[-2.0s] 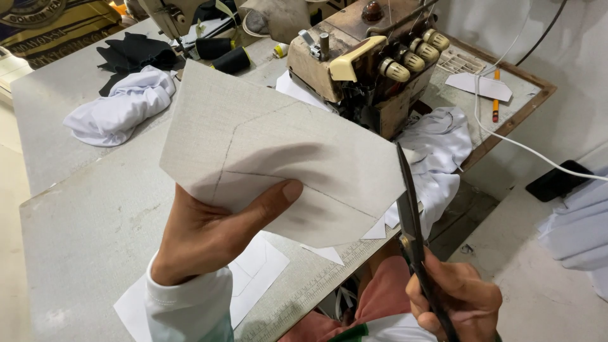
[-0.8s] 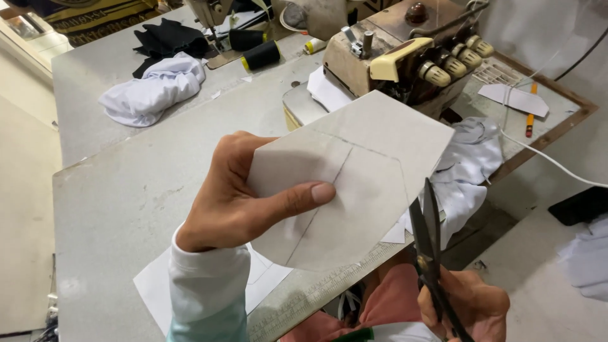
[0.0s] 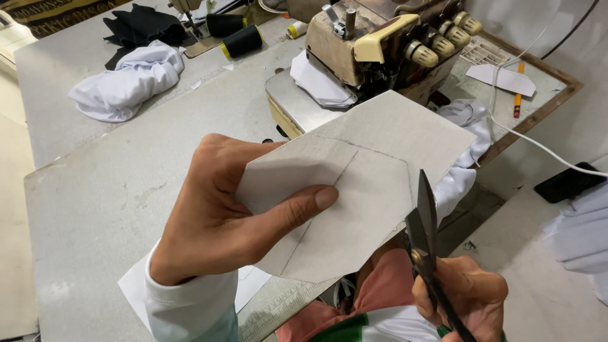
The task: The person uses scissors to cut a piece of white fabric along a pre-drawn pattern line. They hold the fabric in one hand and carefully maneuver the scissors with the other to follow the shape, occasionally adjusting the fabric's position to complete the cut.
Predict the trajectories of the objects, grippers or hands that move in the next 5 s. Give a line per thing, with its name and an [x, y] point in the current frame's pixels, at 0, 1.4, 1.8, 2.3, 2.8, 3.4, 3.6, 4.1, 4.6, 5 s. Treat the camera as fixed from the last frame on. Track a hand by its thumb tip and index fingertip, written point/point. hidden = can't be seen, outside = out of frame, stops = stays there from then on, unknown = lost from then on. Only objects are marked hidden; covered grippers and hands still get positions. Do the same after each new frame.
white fabric piece with pencil lines: [350, 185] [352, 180] [349, 179] [348, 176] [346, 178] [348, 205] [350, 203] [350, 237] [334, 220] [306, 220]
large black tailor's scissors: [423, 258] [422, 253] [421, 249] [419, 245] [418, 239] [416, 239] [415, 239] [428, 240] [427, 216] [430, 212]
left hand: [334, 193]/[298, 211] [339, 192]/[295, 216] [336, 190]/[297, 213] [336, 187]/[303, 208] [339, 185]/[311, 204] [339, 205]/[333, 210] [337, 207]/[340, 205] [346, 231]/[306, 233] [319, 225]/[314, 207] [311, 212]/[307, 195]
right hand: [454, 332]/[439, 256] [423, 318]/[437, 249] [428, 318]/[436, 251] [427, 312]/[433, 250] [423, 292]/[425, 252] [422, 315]/[429, 241] [424, 316]/[428, 243] [420, 300]/[437, 237] [443, 258]/[421, 249] [414, 287]/[442, 220]

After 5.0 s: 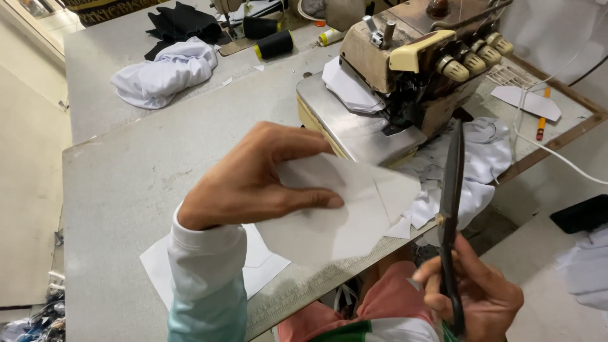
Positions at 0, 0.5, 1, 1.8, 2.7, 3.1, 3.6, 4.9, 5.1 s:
white fabric piece with pencil lines: [337, 209] [390, 209] [403, 155] [380, 136] [388, 137] [388, 136] [387, 138] [395, 156] [392, 155]
large black tailor's scissors: [447, 220] [519, 169] [537, 172] [436, 239] [442, 241] [441, 242] [440, 244] [442, 244] [437, 241]
left hand: [344, 202]/[340, 187] [376, 195]/[380, 173] [386, 158]/[379, 120] [364, 144]/[339, 119] [369, 151]/[344, 126] [370, 151]/[343, 125] [369, 150]/[342, 129] [379, 163]/[356, 137] [378, 162]/[354, 138]
right hand: [426, 290]/[458, 230] [458, 227]/[515, 196] [492, 251]/[535, 199] [429, 313]/[444, 244] [440, 321]/[449, 246] [432, 318]/[451, 251] [449, 307]/[448, 254] [423, 304]/[451, 248] [432, 285]/[434, 248]

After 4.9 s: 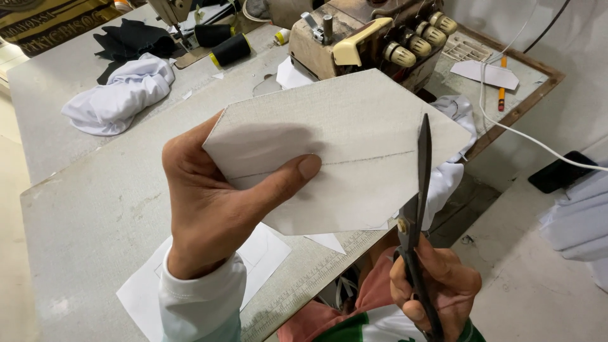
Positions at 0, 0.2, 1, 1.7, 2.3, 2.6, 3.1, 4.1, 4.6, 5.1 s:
white fabric piece with pencil lines: [331, 154] [327, 153] [326, 163] [301, 160] [364, 237] [379, 199] [303, 115] [283, 119] [277, 111] [292, 111]
large black tailor's scissors: [409, 228] [407, 225] [411, 227] [415, 213] [433, 172] [458, 143] [406, 168] [294, 204] [290, 197] [291, 204]
left hand: [315, 164]/[289, 141] [315, 163]/[287, 142] [322, 171]/[300, 149] [283, 159]/[239, 111] [357, 240]/[392, 187] [357, 210]/[367, 145] [273, 139]/[263, 100] [256, 135]/[254, 103] [250, 129]/[248, 94] [273, 139]/[269, 100]
right hand: [399, 290]/[418, 231] [409, 269]/[405, 232] [403, 305]/[419, 233] [405, 282]/[433, 226] [401, 239]/[440, 187] [413, 205]/[453, 157] [387, 234]/[413, 180] [298, 238]/[294, 197] stops

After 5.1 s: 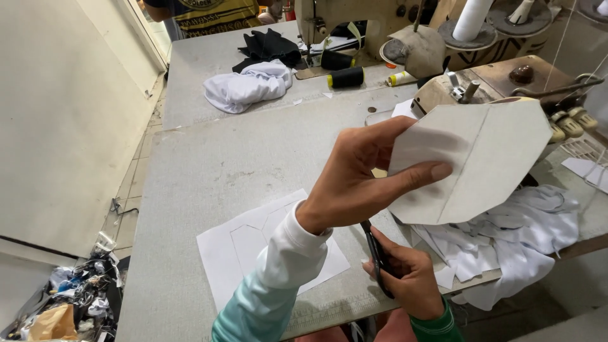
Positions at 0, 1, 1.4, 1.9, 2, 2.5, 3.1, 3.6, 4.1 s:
white fabric piece with pencil lines: [467, 161] [457, 147] [453, 149] [458, 153] [449, 152] [440, 135] [424, 109] [414, 98] [402, 78]
large black tailor's scissors: [369, 231] [371, 227] [368, 224] [368, 228] [366, 227] [367, 226] [365, 219] stops
left hand: [442, 176]/[445, 145] [428, 168]/[428, 135] [422, 160]/[429, 121] [424, 154]/[406, 99] [420, 150]/[420, 134] [422, 156]/[434, 128] [388, 123]/[388, 85] [413, 155]/[406, 81] [391, 121]/[380, 77]

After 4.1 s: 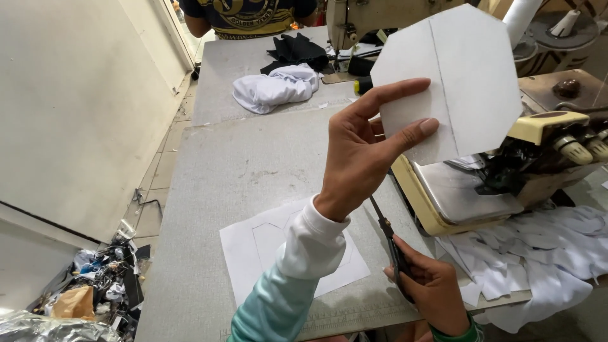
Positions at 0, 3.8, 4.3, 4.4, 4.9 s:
white fabric piece with pencil lines: [447, 85] [527, 264] [551, 219] [544, 230] [551, 165]
large black tailor's scissors: [387, 228] hidden hidden hidden [403, 288]
left hand: [432, 128]/[423, 84] [465, 284]/[445, 274] [477, 237]/[495, 240] [462, 239]/[483, 246] [445, 188]/[525, 188]

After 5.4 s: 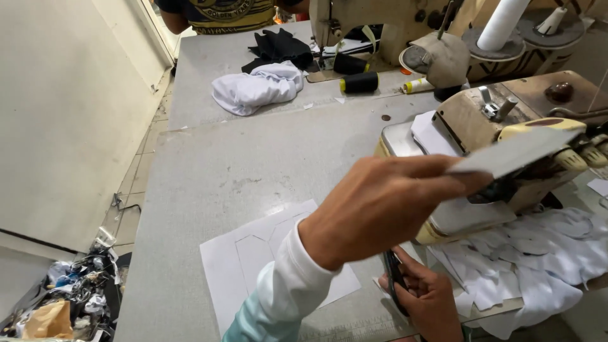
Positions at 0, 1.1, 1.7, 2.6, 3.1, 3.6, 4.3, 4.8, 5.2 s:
white fabric piece with pencil lines: [513, 154] [400, 100] [408, 109] hidden hidden [534, 250] [451, 122] [504, 149] [500, 150]
large black tailor's scissors: [391, 263] [379, 236] [381, 236] hidden hidden [363, 204] [466, 301] [468, 322] [473, 322]
left hand: [446, 188]/[485, 184] [391, 135]/[396, 105] [399, 149]/[410, 113] outside outside [500, 302]/[534, 278] [446, 165]/[438, 89] [479, 219]/[491, 121] [467, 221]/[487, 122]

